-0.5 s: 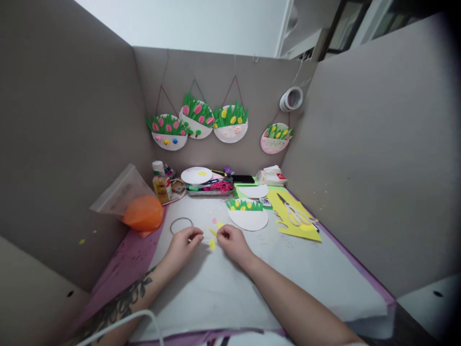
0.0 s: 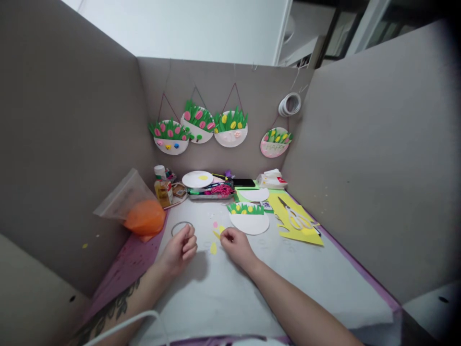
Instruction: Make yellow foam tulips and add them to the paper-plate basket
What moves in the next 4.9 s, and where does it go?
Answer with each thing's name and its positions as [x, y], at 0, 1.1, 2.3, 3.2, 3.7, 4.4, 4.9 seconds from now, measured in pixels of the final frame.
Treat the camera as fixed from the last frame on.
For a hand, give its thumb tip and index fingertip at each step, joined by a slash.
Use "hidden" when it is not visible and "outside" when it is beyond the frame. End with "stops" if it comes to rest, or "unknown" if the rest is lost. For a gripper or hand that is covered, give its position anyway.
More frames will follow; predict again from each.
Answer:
thin tape roll ring: [183, 230] [183, 230] [183, 230] [183, 230] [183, 230] [184, 231] [192, 232]
narrow yellow foam petal: [217, 235] [219, 233] [221, 232] [212, 241] [208, 245] [205, 250] [202, 253]
left hand: [191, 225]/[187, 241] [189, 228]/[185, 222] [202, 282]/[203, 287] [201, 239]/[201, 246] [207, 246]/[207, 251] [185, 237]/[183, 239] [193, 234]/[191, 237]
right hand: [224, 239]/[222, 242] [225, 237]/[224, 240] [227, 236]/[225, 238] [219, 245]/[216, 247] [213, 248]/[212, 249] [219, 238]/[220, 243] [214, 243]/[212, 248]

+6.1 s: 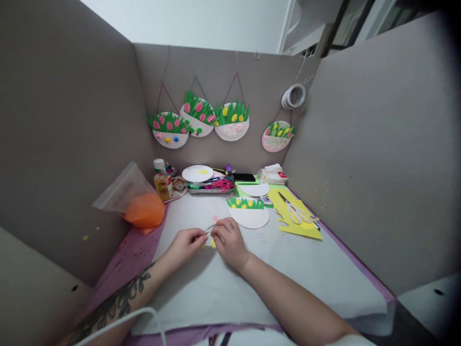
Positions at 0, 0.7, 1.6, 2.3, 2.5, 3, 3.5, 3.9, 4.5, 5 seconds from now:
thin tape roll ring: [210, 229] hidden [180, 222] stops
narrow yellow foam petal: [204, 247] [204, 247] [205, 238] [208, 236] [209, 237] stops
right hand: [216, 233]/[211, 235] [220, 230]/[216, 232] [216, 237]/[211, 239] [214, 234]/[217, 226] [213, 235]/[216, 226] [212, 240]/[212, 241] stops

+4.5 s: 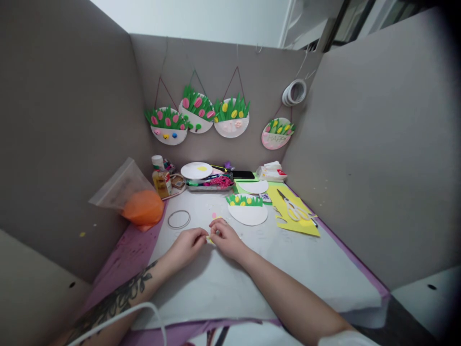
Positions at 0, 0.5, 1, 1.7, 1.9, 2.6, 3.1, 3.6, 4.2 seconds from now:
narrow yellow foam petal: [208, 237] [208, 237] [209, 236] [209, 234] [209, 234] [207, 233] [207, 234] [208, 235] [207, 228]
right hand: [212, 236]/[213, 238] [211, 237]/[213, 238] [213, 233]/[213, 237] [212, 233]/[214, 238] [216, 233]/[214, 237] [212, 233]/[209, 235] [212, 233]/[209, 236] [213, 234]/[209, 237] [230, 223]/[220, 218]

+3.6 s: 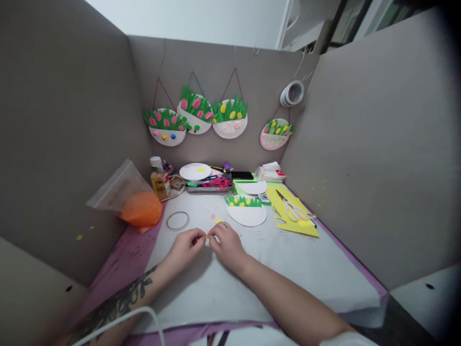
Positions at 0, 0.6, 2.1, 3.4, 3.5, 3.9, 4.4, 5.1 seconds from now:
narrow yellow foam petal: [207, 236] [206, 230] [218, 229] [211, 237] [210, 238] stops
right hand: [212, 235]/[208, 238] [229, 224]/[219, 220] [220, 223]/[223, 224] [214, 234]/[215, 234] [214, 236]/[214, 236] stops

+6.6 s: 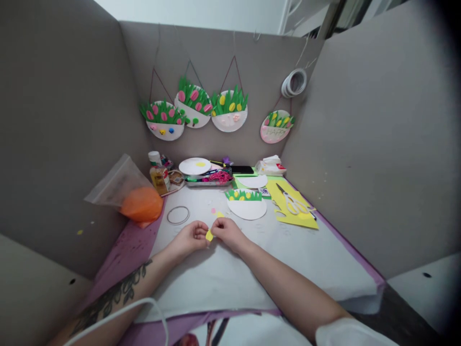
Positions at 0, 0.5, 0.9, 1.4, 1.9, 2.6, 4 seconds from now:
white-handled scissors: [290, 201] [290, 201] [290, 201] [290, 201] [290, 201] [290, 201] [291, 184]
narrow yellow foam petal: [210, 234] [209, 233] [209, 234] [209, 235] [209, 232] [210, 230] [200, 222]
yellow foam tulip head: [209, 236] [209, 236] [209, 236] [208, 237] [209, 234] [209, 232] [200, 223]
left hand: [212, 245]/[207, 231] [211, 245]/[207, 231] [212, 244]/[207, 229] [210, 240]/[206, 229] [210, 237]/[206, 228] [209, 238]/[206, 243] [202, 222]/[201, 226]
right hand: [213, 232]/[213, 233] [213, 231]/[213, 232] [213, 232]/[213, 232] [213, 225]/[208, 227] [211, 229]/[213, 232] [214, 221]/[215, 232] [288, 191]/[287, 196]

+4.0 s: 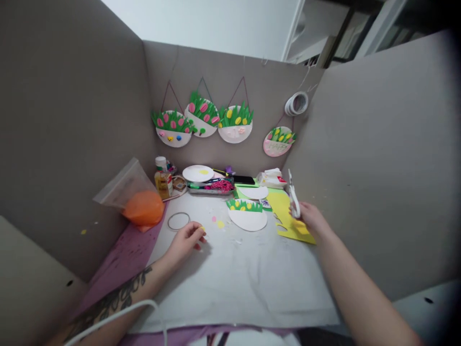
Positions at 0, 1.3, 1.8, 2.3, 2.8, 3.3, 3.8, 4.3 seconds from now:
white-handled scissors: [293, 197] [216, 239] [214, 239] [215, 243] stops
narrow yellow foam petal: [202, 230] [193, 223] stops
yellow foam tulip head: [202, 231] [193, 224] stops
left hand: [205, 230]/[203, 234] [200, 224]/[198, 227] [197, 223]/[197, 228] [196, 223]/[195, 228] [196, 224]/[194, 230] stops
right hand: [289, 204]/[289, 209] [225, 262]/[221, 258] [223, 263]/[219, 261] [224, 265]/[219, 261] [225, 264]/[221, 262] [229, 262]/[226, 261] stops

